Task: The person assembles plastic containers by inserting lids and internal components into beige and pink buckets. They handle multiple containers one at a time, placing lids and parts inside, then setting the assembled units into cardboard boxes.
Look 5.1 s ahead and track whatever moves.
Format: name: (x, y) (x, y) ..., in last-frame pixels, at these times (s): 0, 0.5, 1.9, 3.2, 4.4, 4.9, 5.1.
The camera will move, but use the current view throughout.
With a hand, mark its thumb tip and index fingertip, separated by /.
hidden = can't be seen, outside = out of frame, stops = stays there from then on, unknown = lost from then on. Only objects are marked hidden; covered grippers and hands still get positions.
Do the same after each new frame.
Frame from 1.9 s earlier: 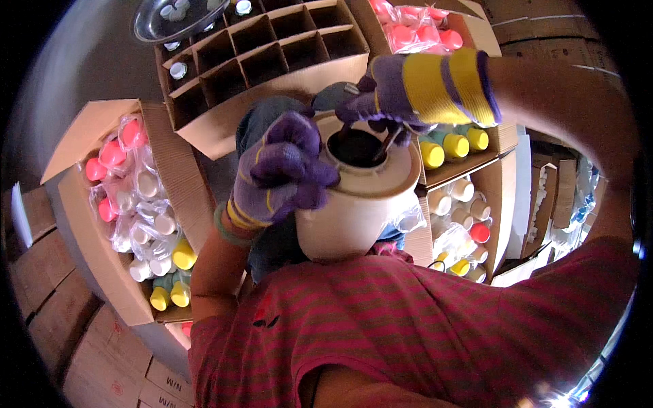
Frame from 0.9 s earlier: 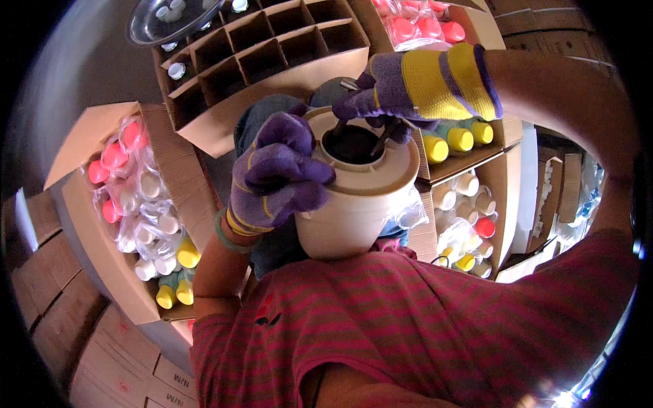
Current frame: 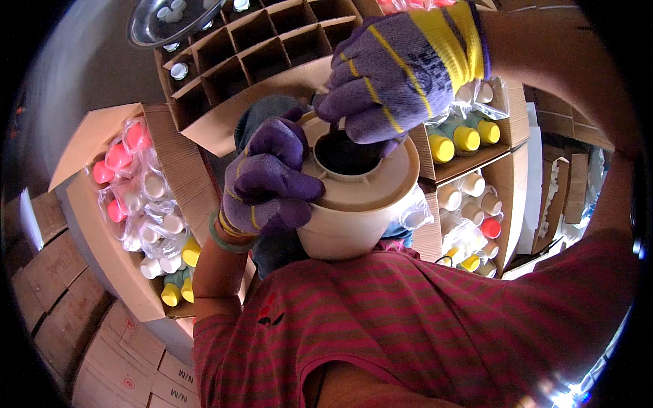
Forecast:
beige plastic flask: (352, 194) (357, 193) (364, 199) (333, 182) (349, 173) (349, 173) (339, 167)
metal pliers: (355, 128) (354, 121) (372, 129) hidden hidden hidden hidden
clear plastic bag: (414, 212) (414, 212) (414, 212) (414, 212) (322, 26) (342, 67) (284, 140)
left hand: (315, 220)/(314, 192) (331, 228)/(329, 200) (362, 206)/(358, 187) (282, 170)/(289, 161) (284, 68)/(274, 37) (277, 136)/(264, 114) (299, 227)/(293, 213)
right hand: (376, 143)/(357, 116) (362, 139)/(360, 115) (344, 137)/(366, 132) (403, 174)/(398, 131) (365, 1)/outside (414, 119)/(417, 108) (391, 204)/(388, 200)

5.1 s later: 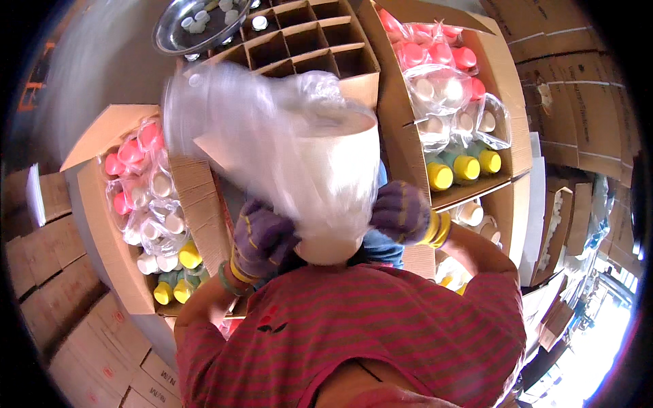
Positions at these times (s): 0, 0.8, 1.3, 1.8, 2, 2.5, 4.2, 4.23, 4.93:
beige plastic flask: (333, 184) (292, 128) (440, 62) (501, 187) (484, 195) (481, 213) hidden hidden hidden
clear plastic bag: (276, 148) (344, 127) (533, 101) (505, 168) (487, 172) (480, 189) hidden hidden hidden
pink flask with red base: hidden hidden hidden hidden hidden hidden (304, 189) (309, 188) (296, 172)
clear plastic bag: hidden hidden hidden hidden hidden hidden (299, 233) (305, 231) (300, 84)
left hand: (290, 237)/(286, 222) (269, 214)/(209, 158) (415, 134)/(437, 44) (464, 106)/(466, 104) (468, 119)/(466, 118) (461, 128)/(453, 107) (240, 220)/(232, 202) (243, 214)/(238, 196) (232, 65)/(253, 63)
right hand: (381, 224)/(377, 219) (316, 194)/(340, 145) (448, 128)/(452, 112) (497, 216)/(503, 213) (482, 229)/(485, 228) (481, 248)/(476, 234) (344, 280)/(362, 213) (345, 280)/(361, 222) (343, 285)/(320, 280)

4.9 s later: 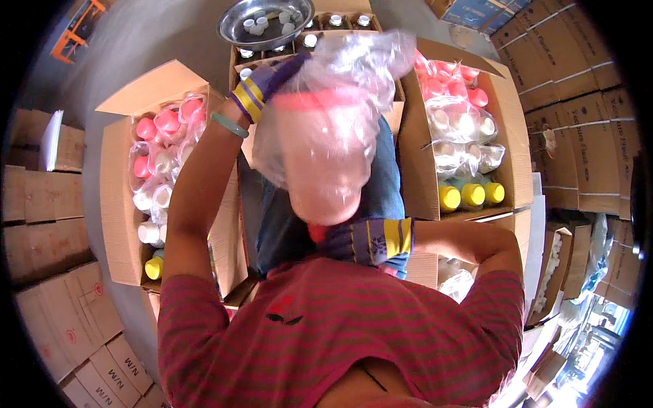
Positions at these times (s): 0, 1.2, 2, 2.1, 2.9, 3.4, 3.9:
pink flask with red base: (324, 158) (346, 150) stops
clear plastic bag: (342, 87) (388, 215) stops
left hand: (298, 54)/(310, 60) (312, 133)/(307, 103) (184, 90)/(203, 51) (255, 83)/(233, 25) (205, 86)/(212, 65) (241, 86)/(242, 60) (243, 70)/(258, 42)
right hand: (352, 269)/(330, 261) (378, 127)/(359, 113) (475, 95)/(455, 74) (467, 91)/(438, 74) (532, 121)/(529, 80) (489, 91)/(475, 52) (438, 79)/(411, 49)

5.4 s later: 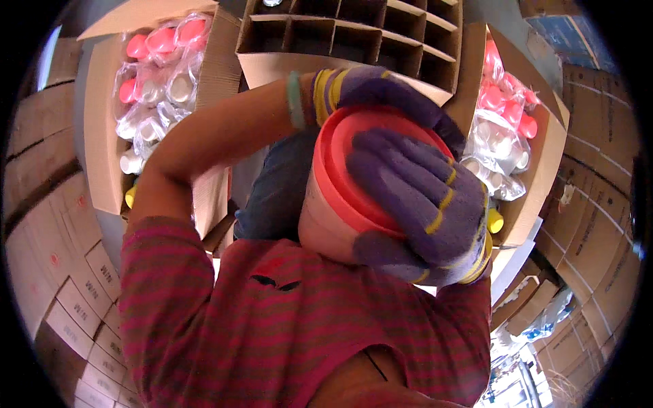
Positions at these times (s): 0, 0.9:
pink flask with red base: (367, 189) (366, 205)
left hand: (417, 98)/(445, 114) (379, 142)/(412, 127)
right hand: (375, 265)/(373, 184) (384, 232)/(375, 184)

